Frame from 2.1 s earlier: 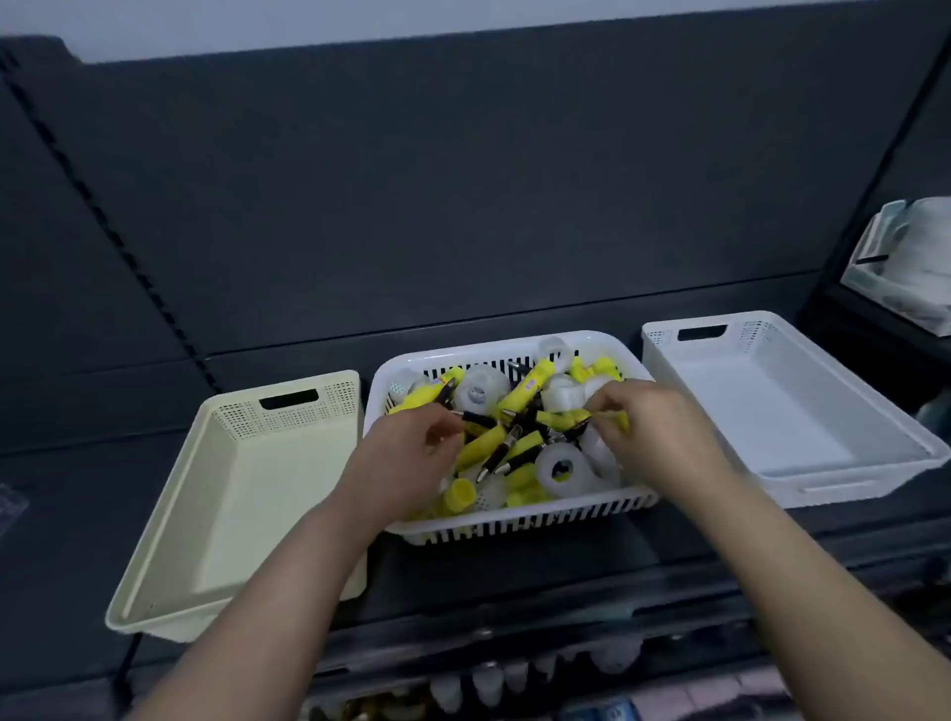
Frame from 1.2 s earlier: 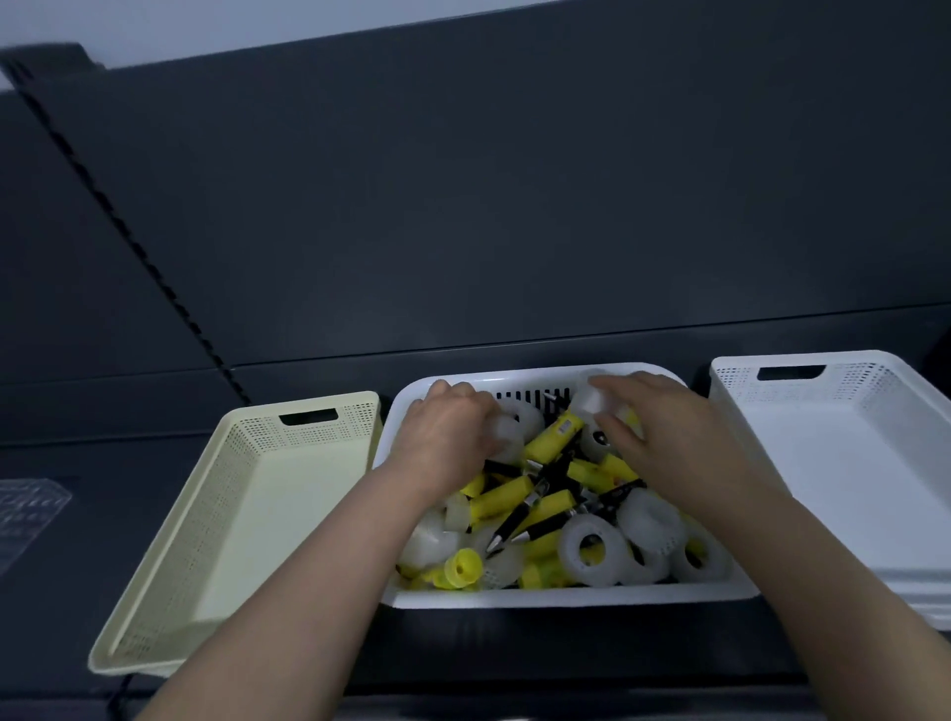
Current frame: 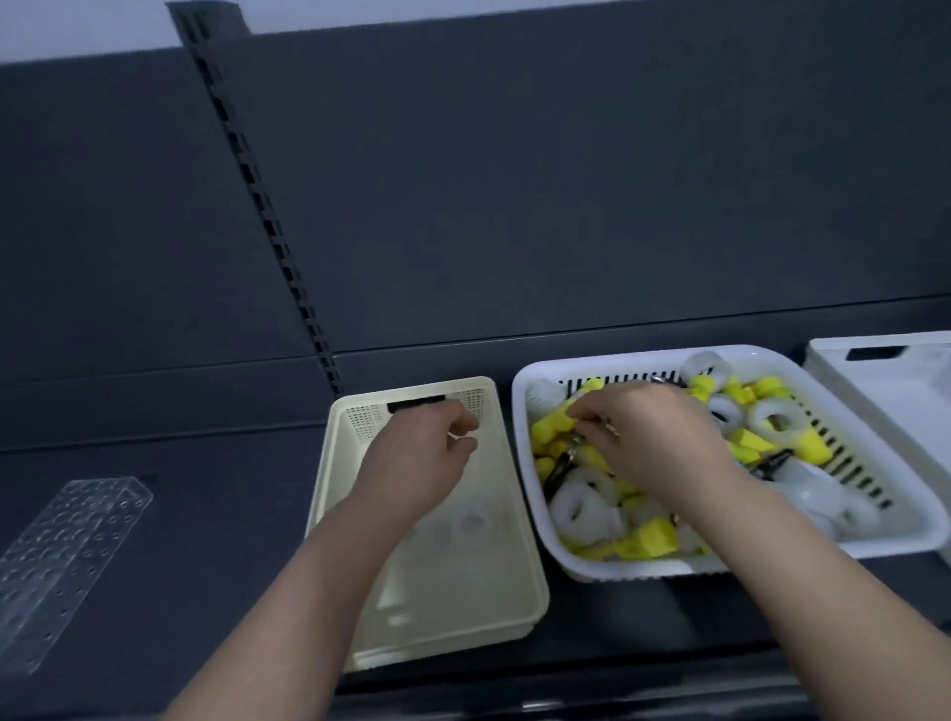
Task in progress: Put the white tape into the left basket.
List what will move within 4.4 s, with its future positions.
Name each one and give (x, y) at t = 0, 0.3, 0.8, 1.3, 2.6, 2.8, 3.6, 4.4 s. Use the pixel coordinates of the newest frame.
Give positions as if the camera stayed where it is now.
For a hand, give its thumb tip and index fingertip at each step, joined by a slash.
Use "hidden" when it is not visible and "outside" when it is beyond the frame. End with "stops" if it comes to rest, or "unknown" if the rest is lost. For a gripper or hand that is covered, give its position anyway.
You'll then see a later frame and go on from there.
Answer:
white tape roll: (764, 512) (764, 512) (767, 512) (749, 425) (467, 527) hidden hidden hidden
white tape roll: hidden hidden hidden (645, 403) (449, 473) stops
yellow glue stick: (581, 403) (581, 403) (581, 403) (581, 403) (581, 403) (581, 403) (594, 385) (885, 387)
small yellow glue stick: hidden hidden hidden hidden hidden hidden (645, 424) (931, 447)
left hand: (468, 431)/(476, 416) (588, 434)/(594, 418) (650, 416)/(653, 406) (625, 377)/(624, 372) (423, 434)/(428, 409) (499, 420)/(503, 404) (580, 394)/(572, 401) (884, 380)/(884, 377)
right hand: (580, 418)/(566, 412) (746, 424)/(725, 421) (770, 479)/(758, 475) (765, 397)/(750, 403) (501, 403)/(478, 406) (603, 399)/(586, 398) (717, 397)/(656, 389) outside

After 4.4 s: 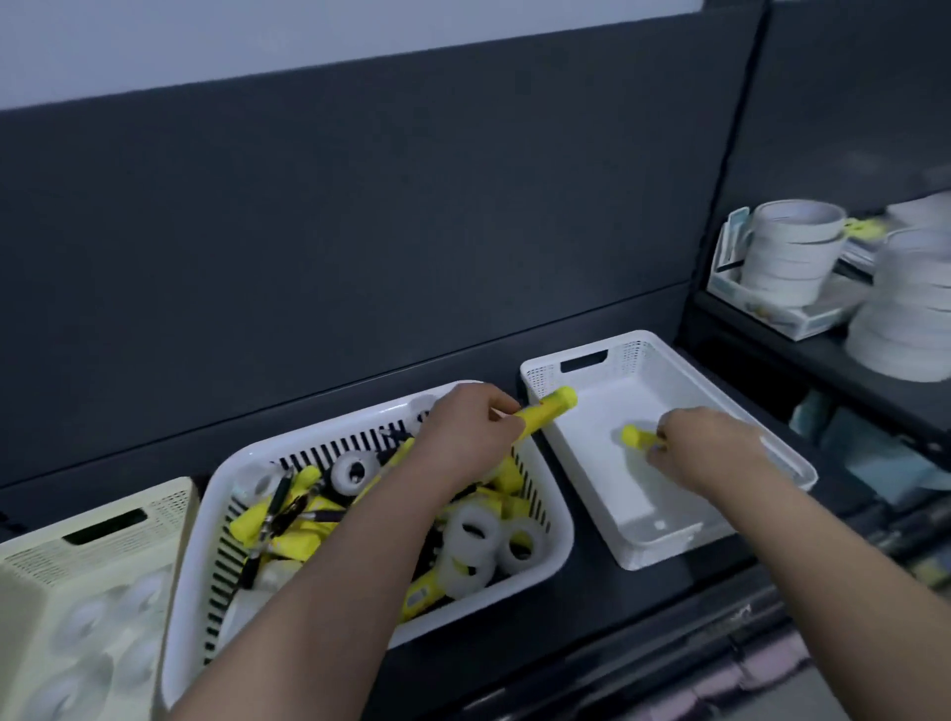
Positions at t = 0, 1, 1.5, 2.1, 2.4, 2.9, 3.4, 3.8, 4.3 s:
yellow glue stick: (541, 412) (697, 452) stops
small yellow glue stick: (642, 437) (610, 427) stops
white tape roll: (473, 531) (473, 531) (473, 533) (103, 600) (55, 699) (58, 702) stops
white tape roll: (475, 458) (475, 458) (470, 437) (274, 502) (102, 602) (132, 632) stops
left hand: (518, 413)/(525, 408) (422, 467)/(420, 455) (471, 549)/(479, 521) (78, 603)/(83, 584) outside/(2, 666) (74, 585)/(85, 558) (321, 495)/(331, 484) (378, 564)/(351, 531) (300, 493)/(310, 483)
right hand: (651, 438)/(667, 433) (526, 440)/(508, 427) (492, 443)/(475, 432) (276, 502)/(267, 487) (88, 607)/(85, 593) (117, 601)/(106, 579) (417, 515)/(412, 483) (395, 466)/(394, 451) (394, 545)/(372, 511)

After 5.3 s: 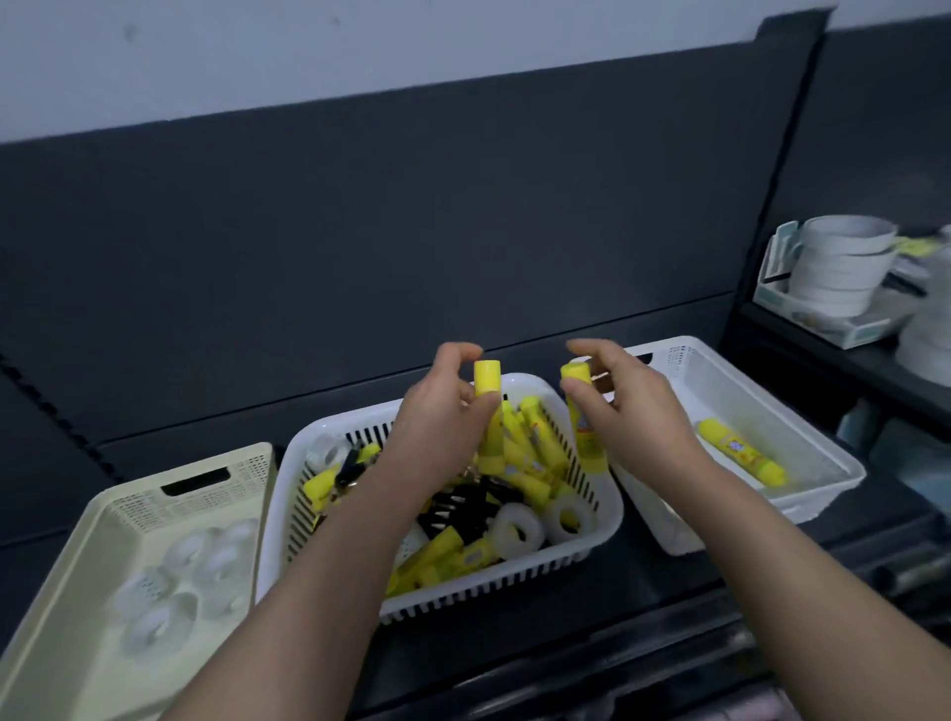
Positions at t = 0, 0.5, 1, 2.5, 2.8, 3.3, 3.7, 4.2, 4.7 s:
yellow glue stick: (489, 416) (646, 460) (660, 490) (660, 490) (660, 490) (660, 490) (660, 490) hidden hidden
yellow glue stick: (584, 416) (733, 448) hidden hidden hidden hidden hidden hidden hidden
yellow glue stick: hidden (539, 461) hidden (544, 441) (596, 426) (674, 498) (668, 484) hidden hidden
yellow glue stick: hidden (518, 473) hidden (669, 409) (710, 445) (745, 451) (719, 473) hidden hidden
left hand: (496, 386)/(486, 351) (678, 424)/(655, 396) (564, 404)/(560, 390) (522, 435)/(517, 428) (599, 404)/(589, 374) (667, 430)/(663, 409) (610, 386)/(604, 391) (421, 460)/(422, 452) (374, 472)/(385, 462)
right hand: (567, 372)/(565, 341) (699, 426)/(689, 414) (647, 397)/(624, 391) (658, 399)/(650, 372) (691, 423)/(681, 405) (725, 411)/(701, 402) (690, 403)/(667, 395) (527, 432)/(502, 424) (495, 444)/(498, 458)

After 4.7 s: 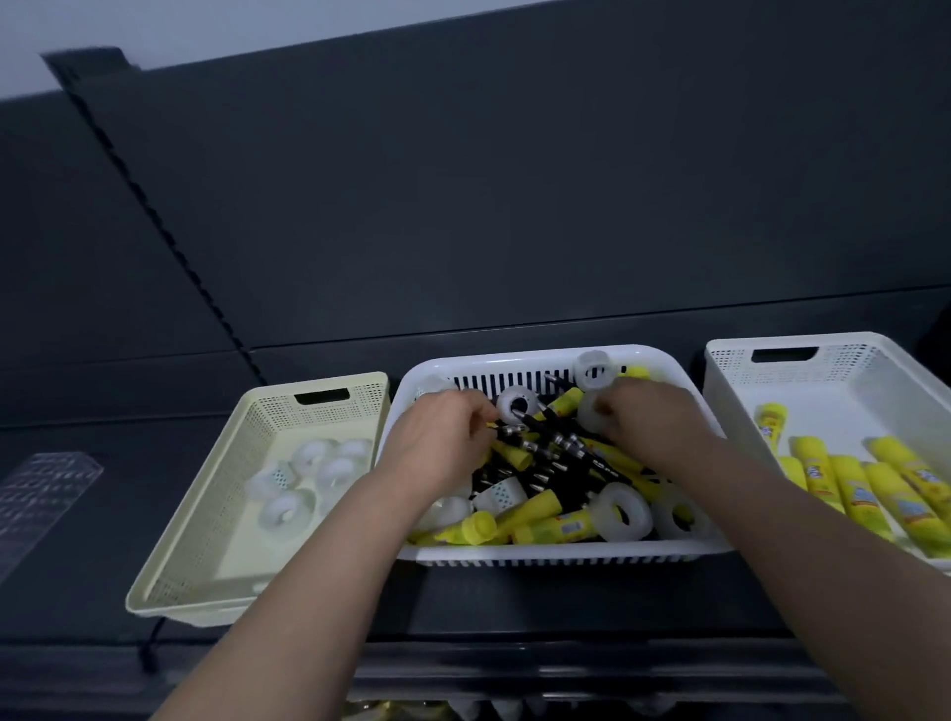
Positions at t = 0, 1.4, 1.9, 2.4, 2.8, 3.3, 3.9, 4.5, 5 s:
white tape roll: (594, 412) (342, 424) (286, 572) hidden hidden hidden hidden hidden hidden
white tape roll: hidden (280, 472) (250, 523) hidden hidden hidden hidden hidden hidden
white tape roll: hidden hidden (408, 492) (408, 492) (425, 491) (416, 460) (254, 547) stops
white tape roll: (501, 498) (501, 498) (501, 498) (501, 498) (495, 500) (490, 442) (293, 492) (296, 536) hidden
left hand: (484, 422)/(495, 414) (264, 455)/(271, 443) (265, 443)/(281, 427) (402, 458)/(417, 442) (402, 457)/(443, 451) (409, 437)/(418, 434) (251, 518)/(270, 497) (309, 434)/(328, 420) (474, 521)/(488, 505)
right hand: (610, 418)/(612, 433) (352, 432)/(352, 411) (282, 516)/(284, 480) (497, 469)/(495, 453) (489, 491)/(485, 471) (493, 451)/(499, 437) (284, 499)/(293, 485) (355, 483)/(358, 477) (541, 478)/(537, 472)

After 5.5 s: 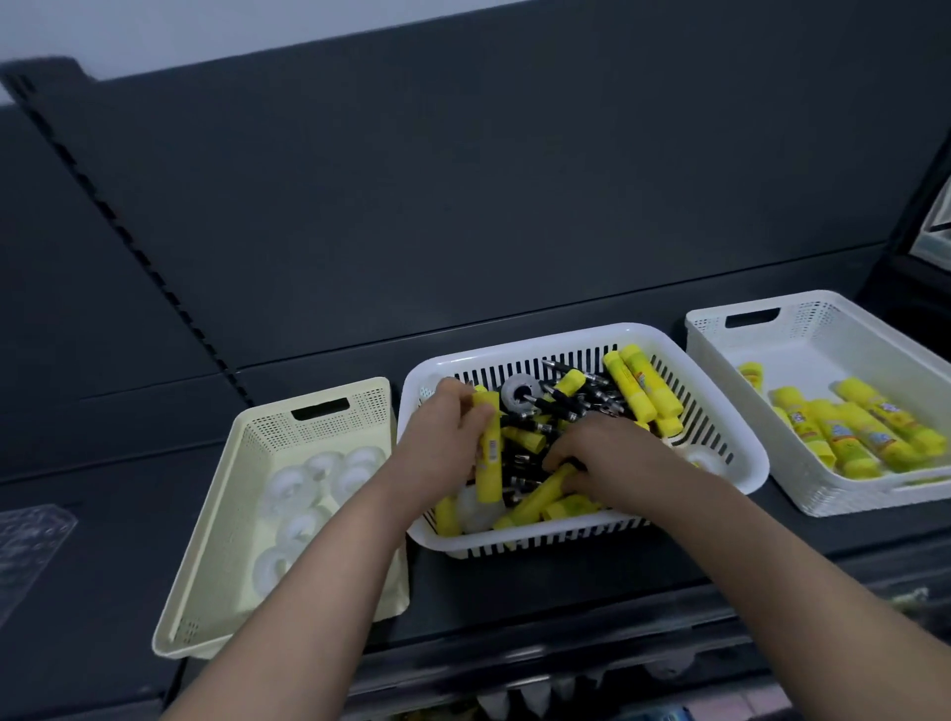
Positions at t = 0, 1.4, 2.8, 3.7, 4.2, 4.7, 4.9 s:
yellow glue stick: (487, 444) (603, 379) hidden hidden hidden hidden hidden
yellow glue stick: (541, 497) (728, 370) hidden hidden hidden hidden hidden
yellow glue stick: hidden hidden hidden (593, 421) (619, 426) (639, 369) (714, 356)
yellow glue stick: hidden hidden hidden (616, 446) (647, 383) (745, 354) (809, 374)
left hand: (485, 396)/(482, 404) (621, 364)/(574, 334) (610, 360)/(604, 352) (547, 421)/(555, 419) (605, 407)/(601, 391) (618, 367)/(600, 365) (720, 351)/(691, 348)
right hand: (562, 477)/(536, 460) (757, 318)/(730, 297) (742, 358)/(707, 351) (619, 429)/(617, 422) (653, 373)/(646, 337) (789, 359)/(802, 354) (860, 367)/(861, 369)

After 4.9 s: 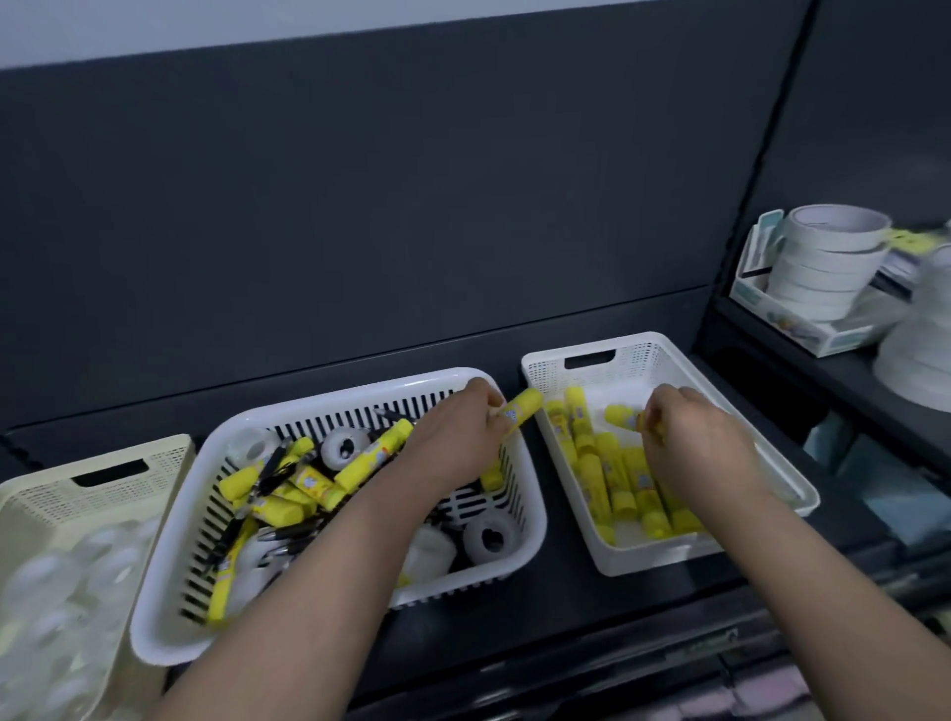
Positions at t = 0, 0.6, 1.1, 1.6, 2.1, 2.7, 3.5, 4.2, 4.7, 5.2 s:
yellow glue stick: (514, 412) (611, 447) hidden hidden hidden hidden hidden hidden hidden hidden
yellow glue stick: (455, 434) (455, 434) (455, 434) (462, 450) (457, 433) (367, 395) (532, 393) (603, 437) hidden hidden
yellow glue stick: hidden hidden hidden hidden (443, 457) (420, 454) (632, 407) (662, 411) hidden hidden
left hand: (516, 408)/(498, 401) (600, 399)/(588, 413) (390, 450)/(389, 440) (442, 452)/(479, 423) (434, 418)/(458, 401) (354, 403)/(354, 386) (546, 383)/(533, 373) (600, 393)/(589, 399) (389, 445)/(378, 437) (410, 436)/(413, 422)
right hand: (655, 419)/(656, 421) (662, 405)/(645, 399) (537, 425)/(521, 424) (516, 435)/(497, 423) (499, 421)/(478, 405) (430, 437)/(407, 431) (627, 414)/(645, 385) (676, 406)/(657, 394) (518, 432)/(495, 423) (512, 441)/(492, 426)

